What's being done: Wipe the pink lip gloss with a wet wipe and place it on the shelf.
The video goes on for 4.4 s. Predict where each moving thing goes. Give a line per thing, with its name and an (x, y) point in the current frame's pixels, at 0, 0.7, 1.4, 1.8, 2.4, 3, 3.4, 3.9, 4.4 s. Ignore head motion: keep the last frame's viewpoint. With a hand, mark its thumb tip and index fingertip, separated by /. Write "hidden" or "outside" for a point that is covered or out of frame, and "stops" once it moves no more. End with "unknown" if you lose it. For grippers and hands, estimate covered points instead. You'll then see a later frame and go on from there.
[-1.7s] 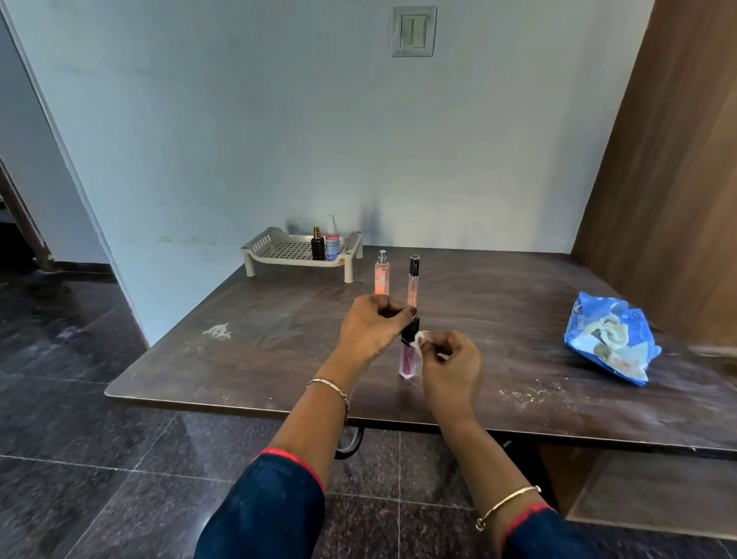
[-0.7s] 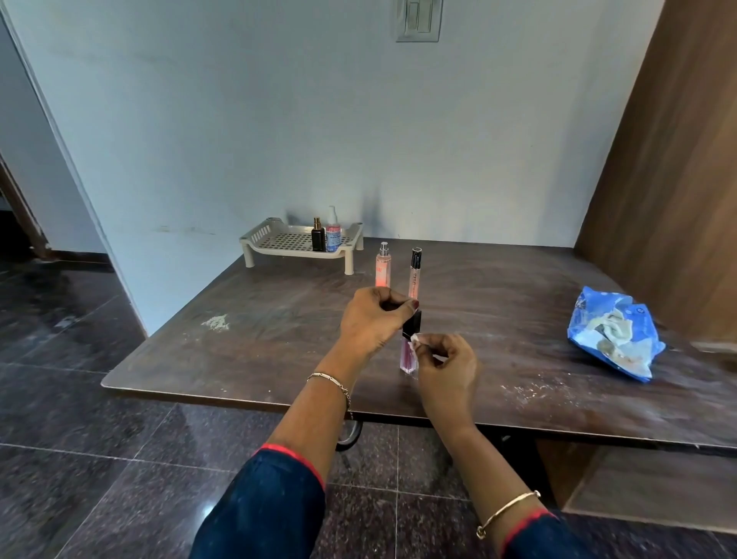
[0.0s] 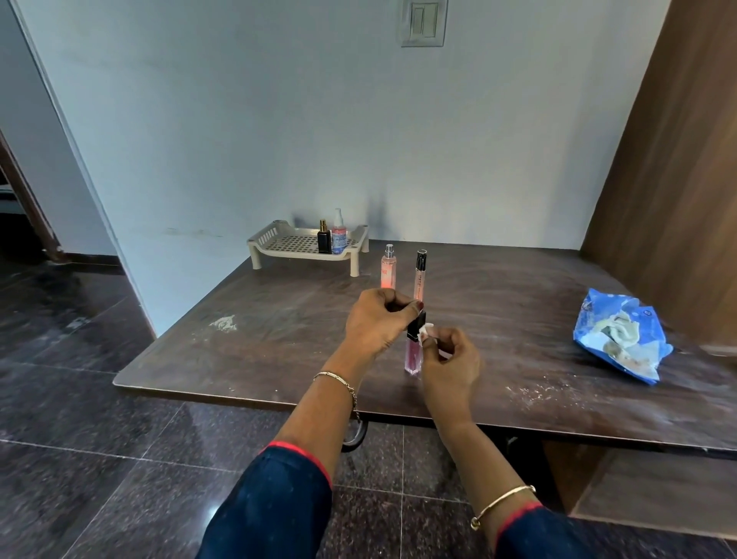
crumpled white wet wipe: (426, 333) (425, 339) (417, 355) (423, 367) (406, 347) (402, 338) (411, 370) (416, 317) (417, 338)
left hand: (421, 306)/(418, 310) (420, 307)/(417, 311) (418, 304)/(415, 309) (430, 301)/(418, 314) (419, 302)/(412, 303) (409, 305)/(403, 305) (402, 312)/(404, 304) (408, 313)/(410, 308) (412, 311)/(413, 309)
right hand: (426, 336)/(425, 333) (431, 343)/(423, 333) (423, 365)/(419, 368) (434, 368)/(429, 373) (416, 366)/(408, 355) (413, 350)/(404, 342) (417, 372)/(406, 367) (415, 325)/(416, 314) (416, 346)/(412, 338)

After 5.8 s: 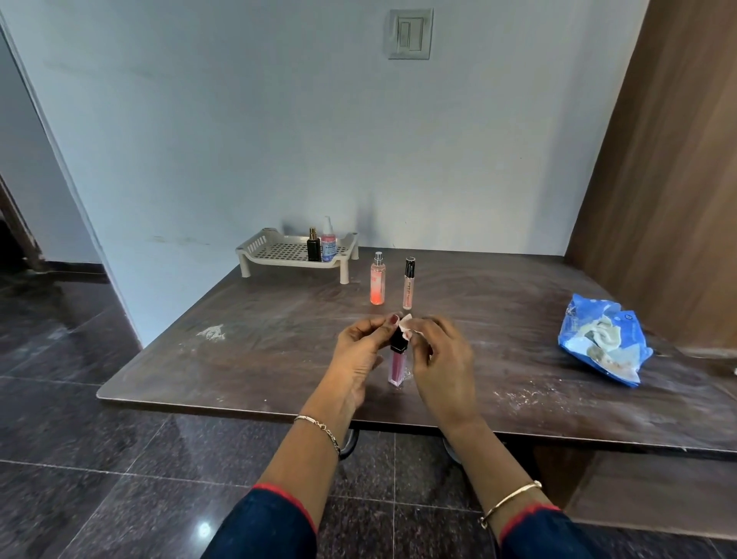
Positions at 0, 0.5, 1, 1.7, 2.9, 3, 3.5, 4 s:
pink lip gloss with black cap: (398, 353) (397, 352) (401, 346) (421, 342) (421, 343) (422, 342) (425, 343) (428, 342)
crumpled white wet wipe: (405, 326) (404, 373) (423, 351) (423, 329) (425, 334) (425, 332) (430, 334) (436, 337)
left hand: (400, 320)/(399, 321) (397, 322)/(398, 318) (401, 316)/(397, 308) (419, 315)/(414, 309) (422, 315)/(419, 310) (422, 314)/(420, 309) (424, 316)/(423, 309) (431, 318)/(430, 311)
right hand: (416, 334)/(406, 324) (415, 378)/(406, 377) (432, 356)/(427, 345) (429, 339)/(423, 337) (429, 339)/(424, 335) (431, 339)/(425, 336) (436, 347)/(430, 339) (444, 341)/(437, 333)

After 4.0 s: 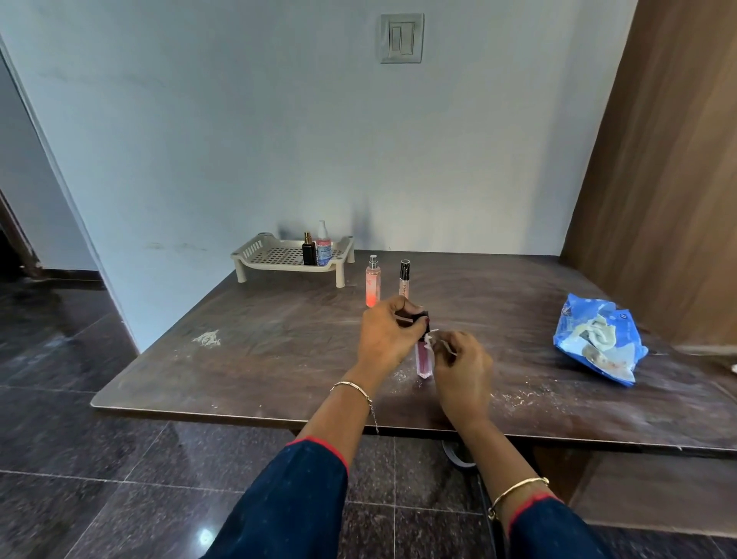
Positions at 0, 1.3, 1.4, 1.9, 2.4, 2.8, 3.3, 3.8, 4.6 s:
crumpled white wet wipe: (431, 339) (428, 375) (426, 358) (421, 375) (426, 325) (427, 360) (433, 322) (442, 354) (423, 372)
left hand: (426, 320)/(424, 313) (406, 320)/(401, 314) (406, 320)/(403, 314) (404, 324)/(401, 317) (408, 297)/(428, 316) (418, 294)/(433, 319) (414, 299)/(427, 325) (429, 324)/(427, 320) (399, 318)/(399, 315)
right hand: (439, 343)/(432, 335) (437, 370)/(431, 373) (435, 360)/(427, 358) (426, 376)/(421, 378) (439, 338)/(428, 327) (434, 375)/(427, 366) (437, 330)/(428, 322) (439, 359)/(439, 354) (422, 367)/(426, 367)

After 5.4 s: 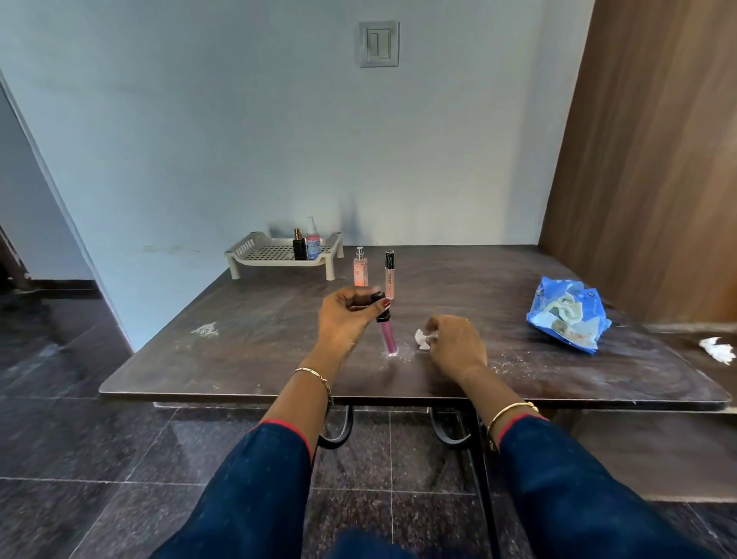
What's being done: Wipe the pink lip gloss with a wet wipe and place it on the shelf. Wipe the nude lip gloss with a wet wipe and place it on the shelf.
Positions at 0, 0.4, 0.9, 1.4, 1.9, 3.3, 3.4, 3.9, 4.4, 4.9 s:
pink lip gloss with black cap: (386, 326) (331, 299) (270, 223) (278, 238) stops
nude lip gloss with black cap: (389, 275) (389, 275) hidden hidden hidden (389, 274) (388, 275) (387, 283) (377, 312) (374, 312)
crumpled white wet wipe: (423, 339) hidden hidden hidden hidden (427, 343) (427, 343) (427, 343) (428, 339) (412, 318)
left hand: (386, 307)/(376, 295) (333, 276)/(319, 267) (271, 204)/(261, 203) (282, 224)/(274, 220) (287, 219)/(274, 206) (399, 243)/(382, 250) (397, 245)/(382, 249) (395, 248)/(383, 253) (391, 275)/(375, 275) (381, 274)/(371, 277)
right hand: (433, 340)/(425, 329) (376, 285)/(366, 284) (301, 218)/(291, 205) (302, 231)/(294, 223) (313, 228)/(307, 220) (436, 274)/(428, 268) (434, 276)/(427, 270) (419, 294)/(418, 294) (430, 338)/(416, 329) (406, 320)/(408, 312)

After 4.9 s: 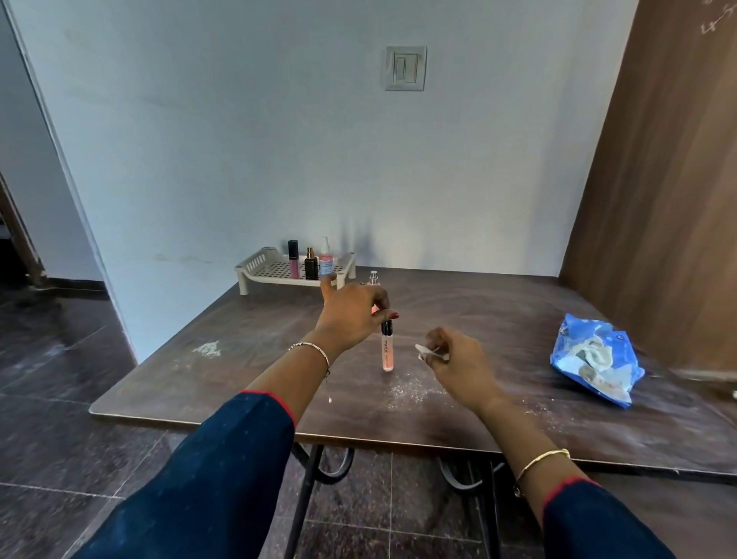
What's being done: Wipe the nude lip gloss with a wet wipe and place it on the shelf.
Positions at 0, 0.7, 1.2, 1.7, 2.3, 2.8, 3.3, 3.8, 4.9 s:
crumpled white wet wipe: (427, 353) (396, 317) (388, 334) (385, 339) (385, 364) (380, 325) (386, 342) (390, 329) (383, 327)
left hand: (398, 305)/(386, 306) (390, 278)/(383, 315) (391, 283)/(382, 310) (396, 282)/(385, 309) (386, 302)/(370, 306) (379, 307)/(373, 310) (388, 306)/(374, 310) (390, 303)/(385, 309) (385, 315)/(384, 308)
right hand: (421, 355)/(424, 346) (391, 323)/(390, 316) (388, 333)/(387, 337) (388, 338)/(388, 348) (385, 361)/(386, 364) (375, 330)/(377, 324) (384, 346)/(386, 347) (387, 334)/(390, 330) (382, 327)/(389, 321)

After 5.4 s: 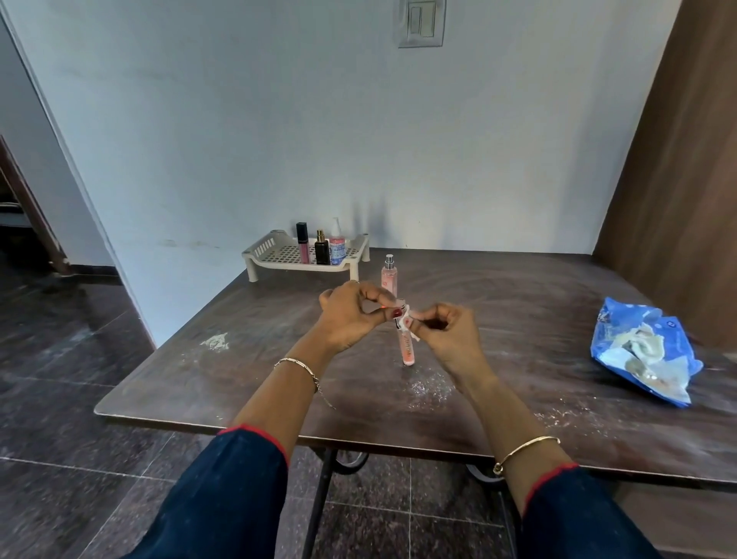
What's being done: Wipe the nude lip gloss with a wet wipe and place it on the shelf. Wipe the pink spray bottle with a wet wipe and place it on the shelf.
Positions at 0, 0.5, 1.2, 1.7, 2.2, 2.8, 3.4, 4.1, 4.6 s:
nude lip gloss with black cap: (404, 337) (398, 335) (400, 336) (403, 342) (387, 341) (381, 332) (298, 257) (282, 241) (285, 242)
crumpled white wet wipe: (405, 322) (409, 356) (407, 352) (415, 325) (396, 344) (409, 357) (395, 361) hidden hidden
left hand: (402, 308)/(399, 302) (392, 308)/(386, 306) (393, 316)/(388, 314) (407, 312)/(395, 310) (366, 318)/(363, 314) (368, 309)/(364, 306) (290, 228)/(284, 220) (279, 218)/(281, 215) (285, 219)/(287, 219)
right hand: (404, 324)/(409, 317) (414, 356)/(413, 356) (409, 352)/(410, 354) (413, 326)/(411, 313) (394, 360)/(392, 349) (411, 369)/(395, 342) (322, 292)/(318, 274) (303, 280)/(296, 271) (305, 280)/(298, 274)

